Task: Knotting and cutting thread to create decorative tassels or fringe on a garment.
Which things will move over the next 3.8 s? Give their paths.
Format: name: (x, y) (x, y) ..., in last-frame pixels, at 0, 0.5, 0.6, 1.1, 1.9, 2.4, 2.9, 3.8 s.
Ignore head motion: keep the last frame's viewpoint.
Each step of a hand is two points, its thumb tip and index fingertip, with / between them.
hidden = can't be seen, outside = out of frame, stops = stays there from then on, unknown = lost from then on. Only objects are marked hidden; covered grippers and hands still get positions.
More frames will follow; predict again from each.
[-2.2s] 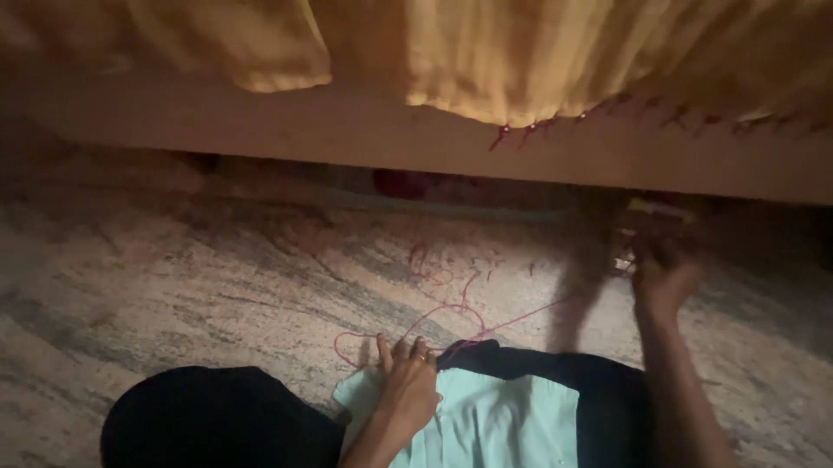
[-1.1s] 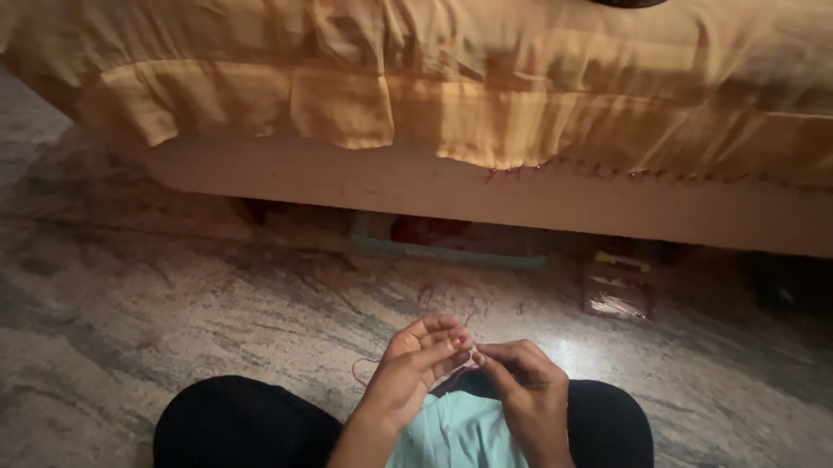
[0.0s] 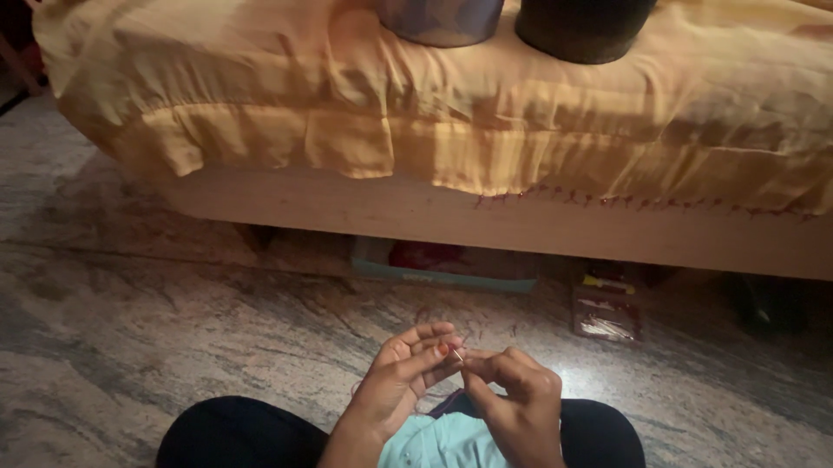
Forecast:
left hand: (440, 346)/(447, 329) (449, 330)/(453, 311) (457, 325)/(461, 304) (448, 212)/(452, 213) (455, 211)/(457, 218) (458, 215)/(461, 214) (461, 215)/(464, 216) (463, 216)/(468, 217)
right hand: (469, 376)/(465, 362) (467, 357)/(465, 345) (469, 349)/(469, 338) (490, 268)/(489, 256) (471, 236)/(469, 227) (473, 232)/(472, 224) (473, 237)/(470, 232) (477, 233)/(480, 230)

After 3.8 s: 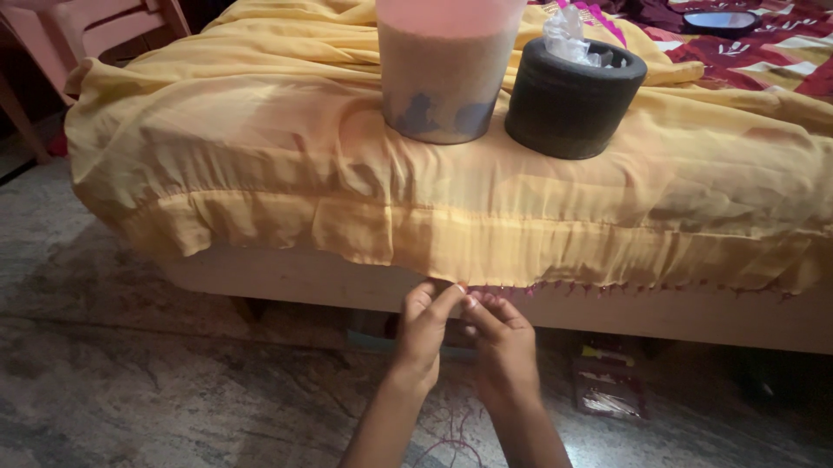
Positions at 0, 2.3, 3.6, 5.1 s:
pink thread with needle: (461, 423) (523, 348) (498, 343) (469, 330)
left hand: (459, 287)/(463, 287) (456, 287)/(463, 280) (442, 301)/(449, 297) (457, 346)/(456, 345)

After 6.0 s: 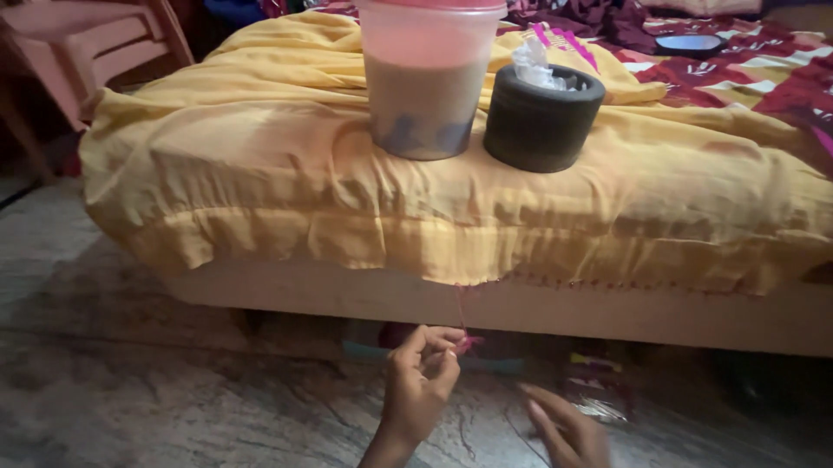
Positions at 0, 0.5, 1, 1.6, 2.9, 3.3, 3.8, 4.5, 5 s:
pink thread with needle: (466, 341) (452, 362) (462, 353) (459, 311) (477, 300) (476, 292) (470, 304) stops
left hand: (449, 352)/(451, 348) (437, 329)/(441, 327) (449, 310)/(450, 311) (442, 308)/(446, 314) (471, 302)/(471, 295) (469, 290)/(471, 290) (456, 305)/(458, 296) (443, 307)/(436, 301) (459, 305)/(461, 310)

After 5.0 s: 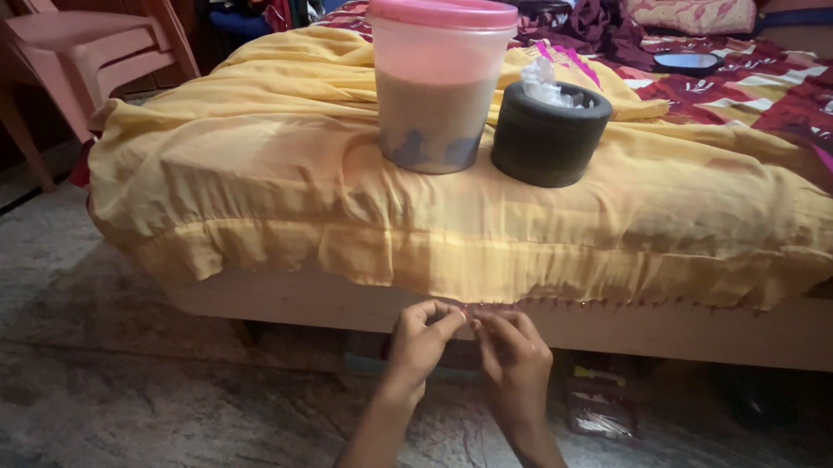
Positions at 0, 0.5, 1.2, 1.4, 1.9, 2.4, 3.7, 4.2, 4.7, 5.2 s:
pink thread with needle: (469, 315) (477, 308) (486, 307) (483, 305) (471, 315) (449, 322) (461, 306) (461, 317) (469, 316) (461, 315)
left hand: (461, 315)/(463, 320) (469, 285)/(462, 303) (476, 314)/(477, 301) (473, 308)/(473, 299) (464, 313)/(463, 306) (439, 325)/(439, 331) (455, 311)/(464, 311) (449, 317)/(455, 320) stops
right hand: (477, 328)/(481, 309) (484, 340)/(479, 315) (493, 308)/(484, 308) (491, 311)/(486, 308) (481, 322)/(483, 310) (489, 322)/(478, 325) unknown

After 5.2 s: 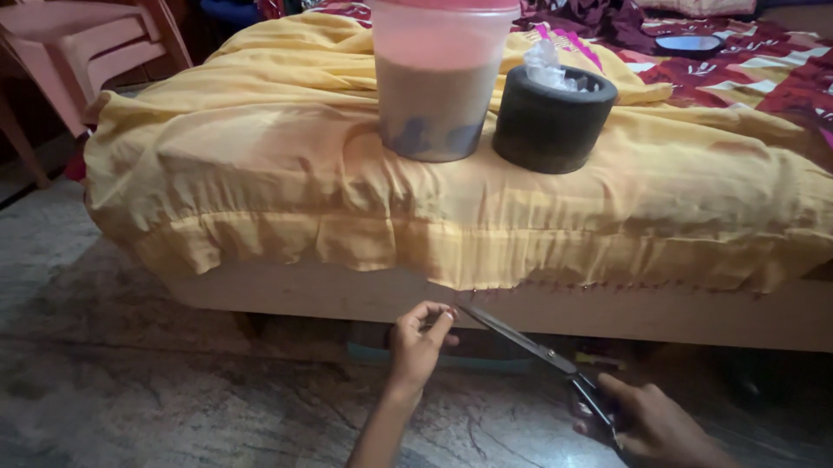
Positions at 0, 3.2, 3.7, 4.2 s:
pink thread with needle: (456, 308) (531, 455) (531, 455) outside
left hand: (450, 312)/(455, 314) (420, 297)/(418, 305) (436, 302)/(435, 301) (423, 364)/(420, 360)

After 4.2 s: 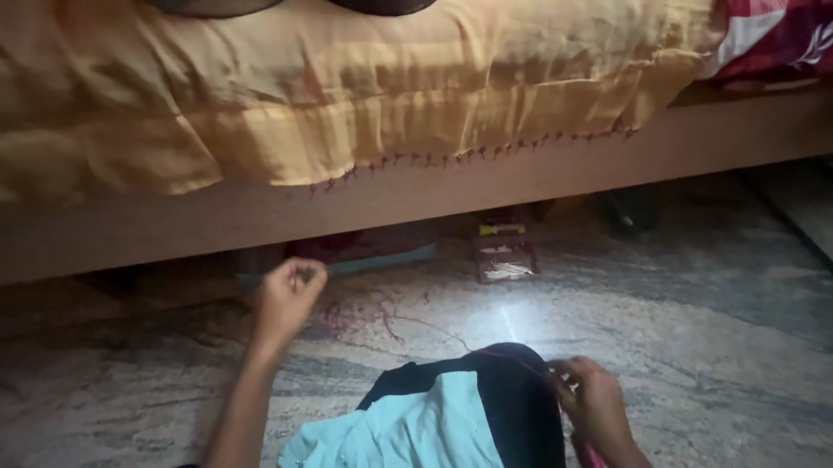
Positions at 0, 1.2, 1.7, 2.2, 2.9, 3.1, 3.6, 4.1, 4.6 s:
pink thread with needle: (508, 356) (437, 397) (431, 375) (462, 350) (322, 351) (296, 357) (315, 374) (270, 382) (241, 362)
right hand: (550, 393)/(549, 378) (591, 386)/(582, 385) (636, 342)/(631, 339) (513, 260)/(506, 254) (484, 274)/(483, 259) (413, 312)/(409, 302) (383, 336)/(375, 320) (375, 345)/(365, 334) (367, 337)/(367, 337)

